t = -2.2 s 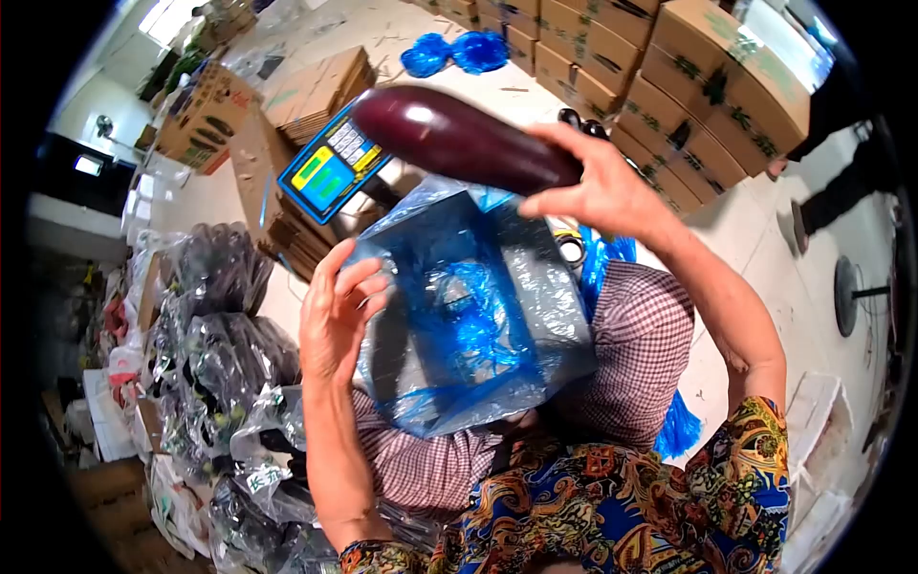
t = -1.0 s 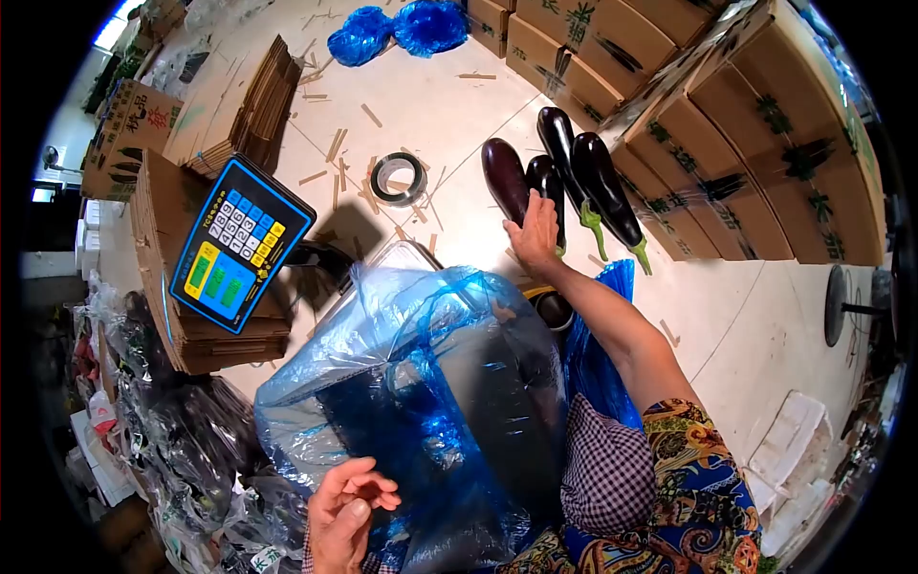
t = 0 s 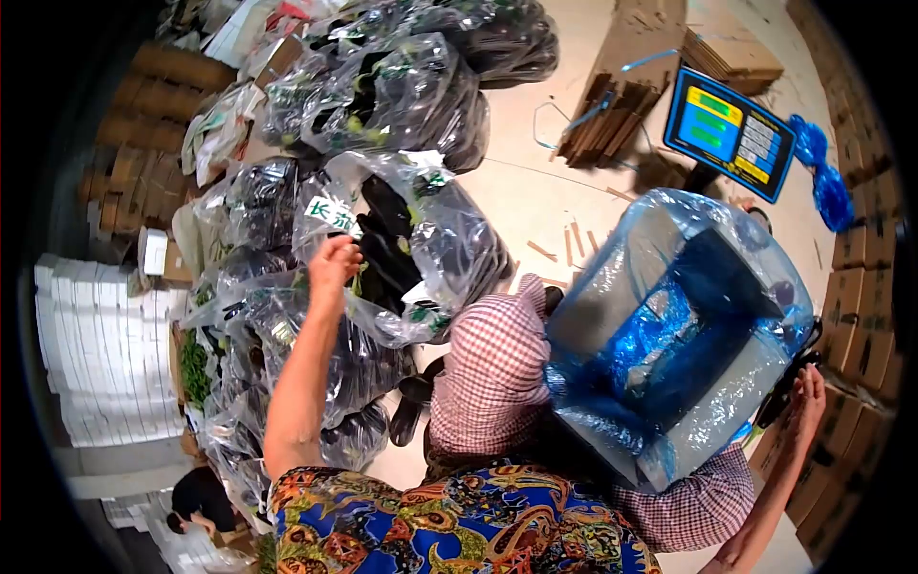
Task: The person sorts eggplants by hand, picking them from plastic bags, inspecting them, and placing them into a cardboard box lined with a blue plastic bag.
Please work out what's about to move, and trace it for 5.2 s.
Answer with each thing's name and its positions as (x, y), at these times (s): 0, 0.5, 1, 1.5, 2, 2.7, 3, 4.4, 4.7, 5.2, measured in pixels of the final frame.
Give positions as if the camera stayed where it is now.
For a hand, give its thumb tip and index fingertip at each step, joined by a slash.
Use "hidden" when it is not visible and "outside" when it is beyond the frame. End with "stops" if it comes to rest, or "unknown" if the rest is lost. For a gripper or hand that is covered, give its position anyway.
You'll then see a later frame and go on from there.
plump dark eggplant: (387, 255) (392, 262) (267, 173) (645, 304) (675, 303) (689, 324) (691, 340) (416, 399) (420, 414) (408, 438)
left hand: (349, 244)/(350, 239) (388, 237)/(375, 228) (248, 203)/(202, 158) (602, 382)/(607, 110) (654, 357)/(669, 179) (632, 224)/(669, 209) (632, 222)/(668, 215) (414, 423)/(416, 383) (425, 435)/(417, 400) (420, 455)/(403, 430)
right hand: (808, 373)/(807, 366) (762, 350)/(759, 340) (718, 350)/(717, 335) (638, 472)/(646, 339) (662, 387)/(728, 318) (714, 402)/(680, 338) (726, 389)/(688, 339) (600, 438)/(587, 403) stops

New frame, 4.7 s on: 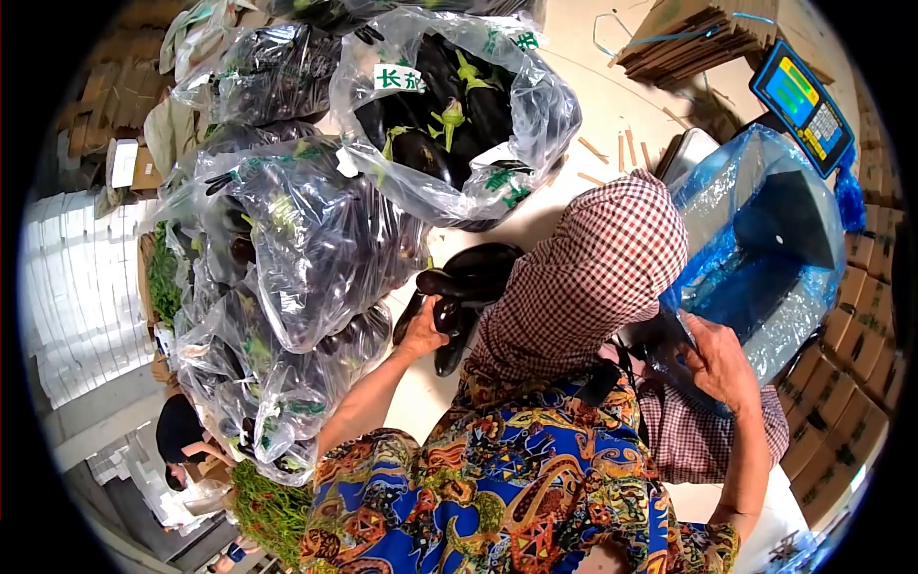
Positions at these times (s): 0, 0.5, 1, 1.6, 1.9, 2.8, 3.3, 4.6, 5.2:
plump dark eggplant: (448, 314) (421, 344) (421, 357) stops
slender curved eggplant: (466, 284) (466, 284) (475, 285) (404, 276) (537, 232) (745, 242) (714, 237) hidden hidden
glossy tapered eggplant: (485, 258) (485, 258) (485, 258) hidden hidden hidden hidden (498, 256) (481, 235)
left hand: (450, 340)/(440, 299) (431, 364)/(411, 334) (454, 309)/(462, 275) (340, 284)/(396, 286) (425, 295)/(467, 196) (711, 171)/(694, 155) (704, 219)/(699, 223) (478, 286)/(480, 252) (458, 289)/(459, 219)
right hand: (695, 352)/(682, 313) (695, 355)/(679, 310) (689, 355)/(675, 311) (688, 349)/(691, 304) (821, 336)/(822, 256) (739, 283)/(752, 282) (691, 270)/(722, 258) (668, 313)/(681, 293) (705, 265)/(704, 251)

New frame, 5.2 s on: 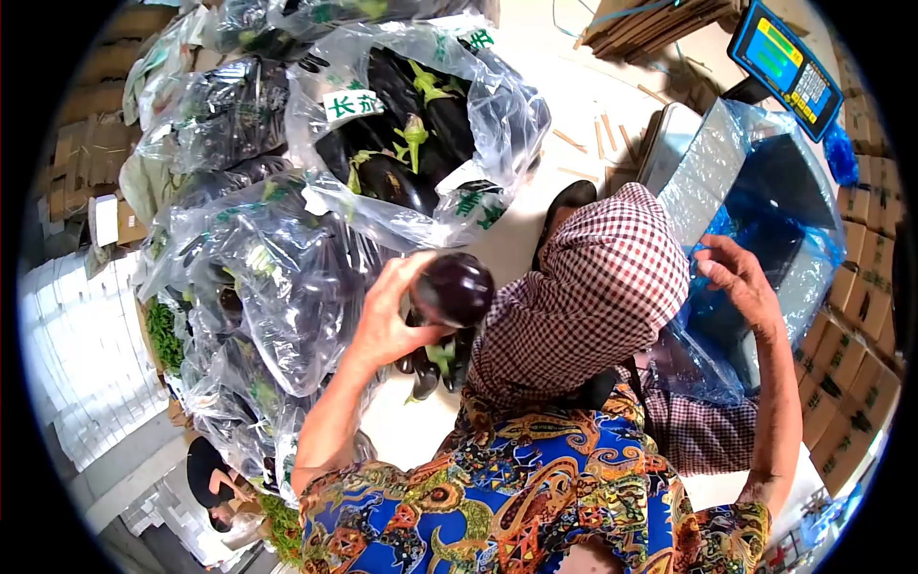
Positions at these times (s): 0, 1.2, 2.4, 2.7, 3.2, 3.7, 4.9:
glossy tapered eggplant: (452, 291) (844, 349) (412, 338) (442, 348) (437, 361) stops
scarred purple eggplant: (413, 333) (413, 333) (413, 333) (413, 333) (413, 333) (420, 326) (366, 257)
left hand: (445, 325)/(434, 254) (810, 333)/(779, 263) (418, 367)/(393, 336) (438, 377)/(417, 342) (432, 338)/(419, 326) (426, 349)/(409, 317) (264, 218)/(351, 176)
right hand: (704, 263)/(701, 244) (835, 315)/(802, 262) (688, 343)/(686, 317) (685, 340)/(678, 315) (679, 343)/(670, 313) (677, 345)/(671, 311) (689, 362)/(703, 329)

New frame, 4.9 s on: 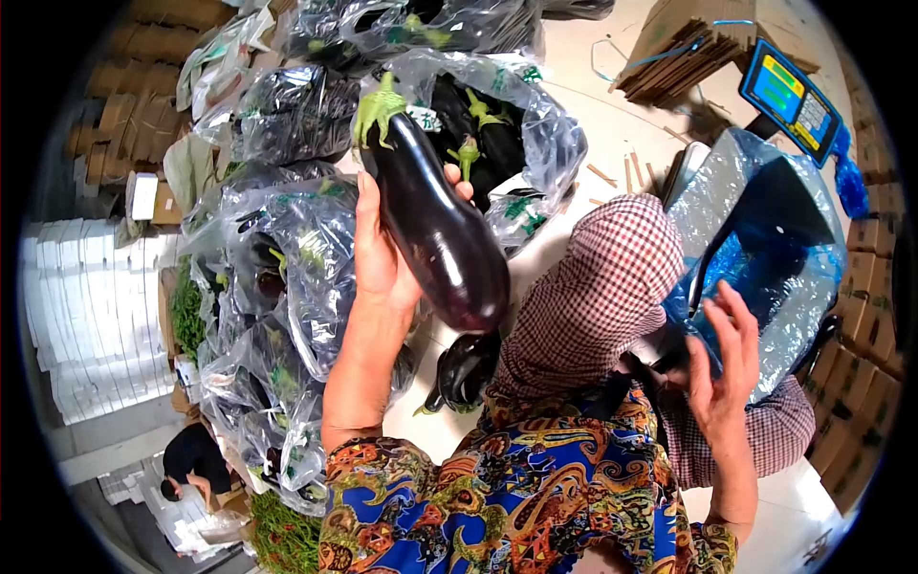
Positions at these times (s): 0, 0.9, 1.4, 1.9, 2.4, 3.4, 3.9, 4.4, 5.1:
scarred purple eggplant: (435, 222) (727, 175) (722, 198) (472, 283) (466, 307) (455, 297) (455, 297) hidden hidden
long dark eggplant: hidden hidden hidden hidden hidden (448, 122) (477, 149) (731, 129) (774, 172)
left hand: (355, 177)/(431, 158) (618, 79)/(648, 75) (631, 73)/(654, 77) (479, 310)/(462, 244) (466, 327)/(464, 289) (441, 104)/(445, 117) (399, 179)/(465, 192) (740, 290)/(721, 167) (784, 308)/(772, 284)
right hand: (698, 340)/(708, 304) (781, 246)/(717, 203) (707, 326)/(713, 205) (734, 245)/(721, 225) (607, 167)/(588, 136) (623, 176)/(602, 149) (621, 169)/(612, 146) (804, 136)/(736, 102) (836, 205)/(794, 161)

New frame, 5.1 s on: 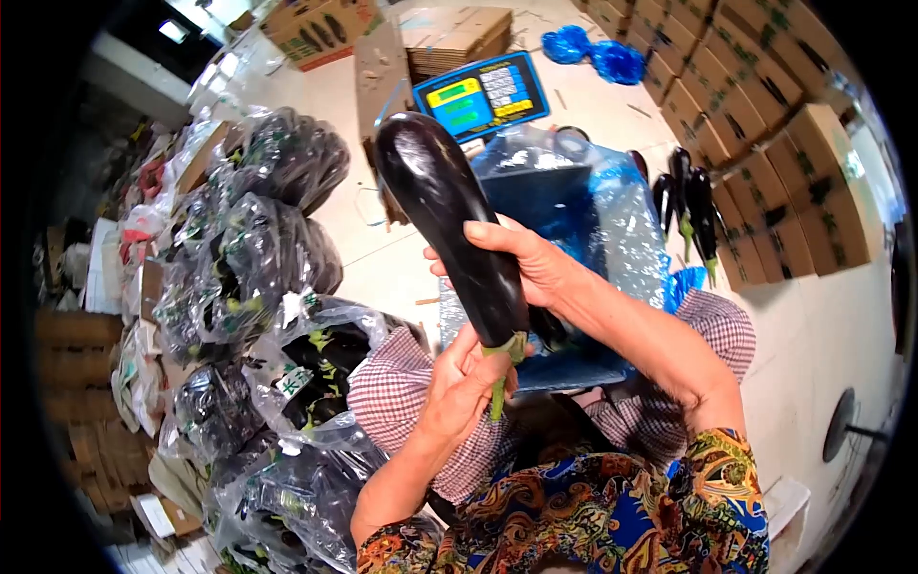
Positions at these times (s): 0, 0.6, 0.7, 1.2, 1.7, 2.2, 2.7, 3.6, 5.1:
long dark eggplant: (453, 230) (552, 256) (551, 253) (556, 252) (714, 172) (679, 195) (618, 183) (617, 192) (617, 192)
glossy black eggplant: (701, 212) (701, 212) (701, 212) (701, 212) (701, 212) (701, 212) (701, 212) (699, 212) (654, 177)
left hand: (501, 352)/(510, 321) (536, 345)/(541, 330) (539, 352)/(543, 342) (541, 371)/(546, 370) (539, 372)/(544, 362) (544, 352)/(546, 341) (560, 343)/(557, 332) (566, 338)/(561, 328) (571, 329)/(565, 321)
right hand: (469, 223)/(434, 223) (557, 238)/(538, 256) (554, 241)/(535, 253) (560, 233)/(544, 249) (719, 167)/(693, 166) (676, 191)/(679, 194) (609, 184)/(631, 179) (696, 251)/(714, 241) (658, 205)/(665, 208)

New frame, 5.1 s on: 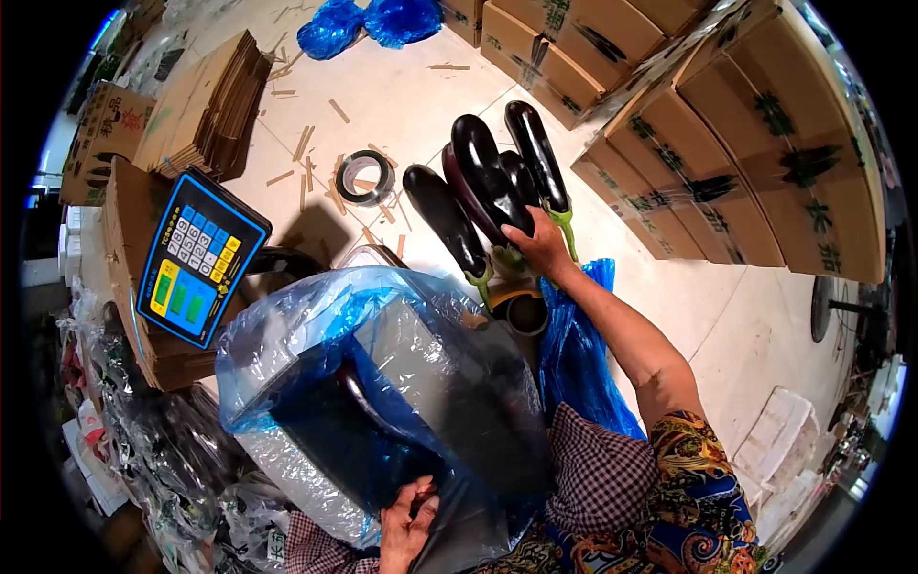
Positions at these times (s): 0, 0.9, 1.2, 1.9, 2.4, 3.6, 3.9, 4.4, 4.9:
glossy black eggplant: (491, 175) hidden hidden hidden hidden (426, 548) stops
fat black eggplant: hidden hidden hidden (293, 518) outside outside outside (340, 519) (393, 371)
left hand: (431, 499)/(426, 480) outside (338, 570)/(335, 567) (273, 519)/(272, 513) outside outside outside (361, 557)/(342, 506) (445, 404)/(387, 383)
right hand: (506, 224)/(523, 211) (522, 203)/(513, 200) (364, 355)/(368, 336) outside outside (365, 538)/(306, 537) (326, 547)/(282, 567) (348, 346)/(369, 247) (378, 371)/(370, 337)

